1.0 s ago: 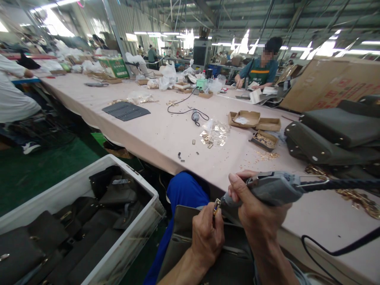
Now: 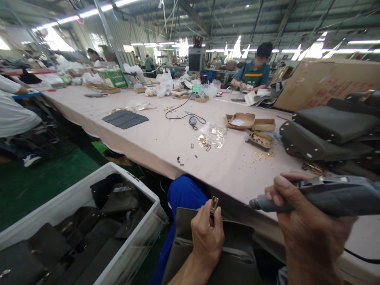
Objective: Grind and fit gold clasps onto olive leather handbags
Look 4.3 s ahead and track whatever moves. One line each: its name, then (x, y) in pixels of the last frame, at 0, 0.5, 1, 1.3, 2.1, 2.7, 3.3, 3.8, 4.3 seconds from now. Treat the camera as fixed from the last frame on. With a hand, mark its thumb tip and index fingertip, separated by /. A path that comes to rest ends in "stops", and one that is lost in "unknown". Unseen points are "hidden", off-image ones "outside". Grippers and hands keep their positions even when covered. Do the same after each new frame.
gray corded rotary tool: (244, 190) (236, 193) stops
olive leather handbag: (221, 255) (228, 263) (224, 277) (224, 275) (230, 272) (229, 274) (224, 273) (220, 273) (225, 272)
gold clasp: (214, 205) (219, 207) (219, 208) (219, 207) (218, 206) (218, 207) (218, 209) stops
left hand: (217, 209)/(217, 201) (223, 212)/(224, 202) (221, 211)/(228, 210) (222, 210)/(226, 211) (220, 212)/(221, 218) (218, 211)/(224, 217) unknown

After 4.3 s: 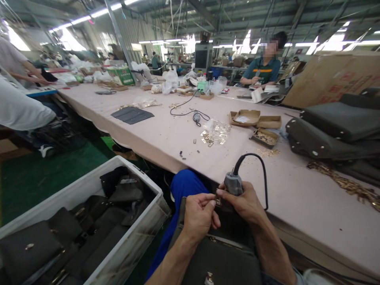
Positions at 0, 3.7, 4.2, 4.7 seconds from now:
gray corded rotary tool: (233, 184) (293, 175) (297, 176) (301, 178)
right hand: (217, 190)/(220, 189) (295, 163)/(301, 169) unknown

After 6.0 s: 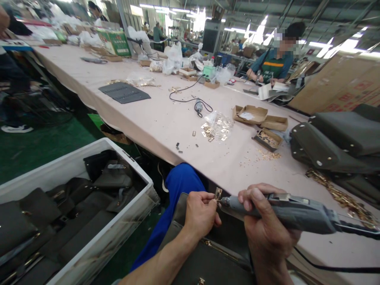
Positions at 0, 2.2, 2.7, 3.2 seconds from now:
gray corded rotary tool: (279, 211) (319, 212) stops
olive leather handbag: (209, 257) (258, 262) outside outside
gold clasp: (218, 196) hidden outside hidden
right hand: (253, 190)/(258, 192) outside/(257, 261) outside outside

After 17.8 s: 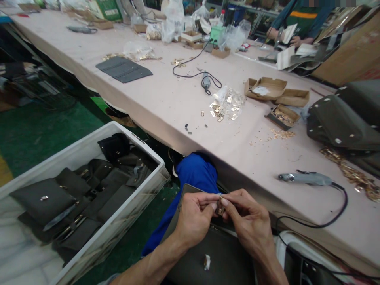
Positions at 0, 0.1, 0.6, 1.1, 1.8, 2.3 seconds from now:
olive leather handbag: (211, 253) (211, 253) (209, 250) (213, 255) (215, 265) (217, 265)
left hand: (220, 204)/(225, 197) (220, 204)/(225, 197) (219, 204)/(216, 194) (221, 204)/(222, 200) (221, 204)/(221, 222) (223, 204)/(223, 221)
right hand: (224, 200)/(220, 196) (223, 200)/(220, 196) (221, 198)/(219, 199) (228, 205)/(217, 205) (228, 208)/(227, 223) (230, 203)/(229, 217)

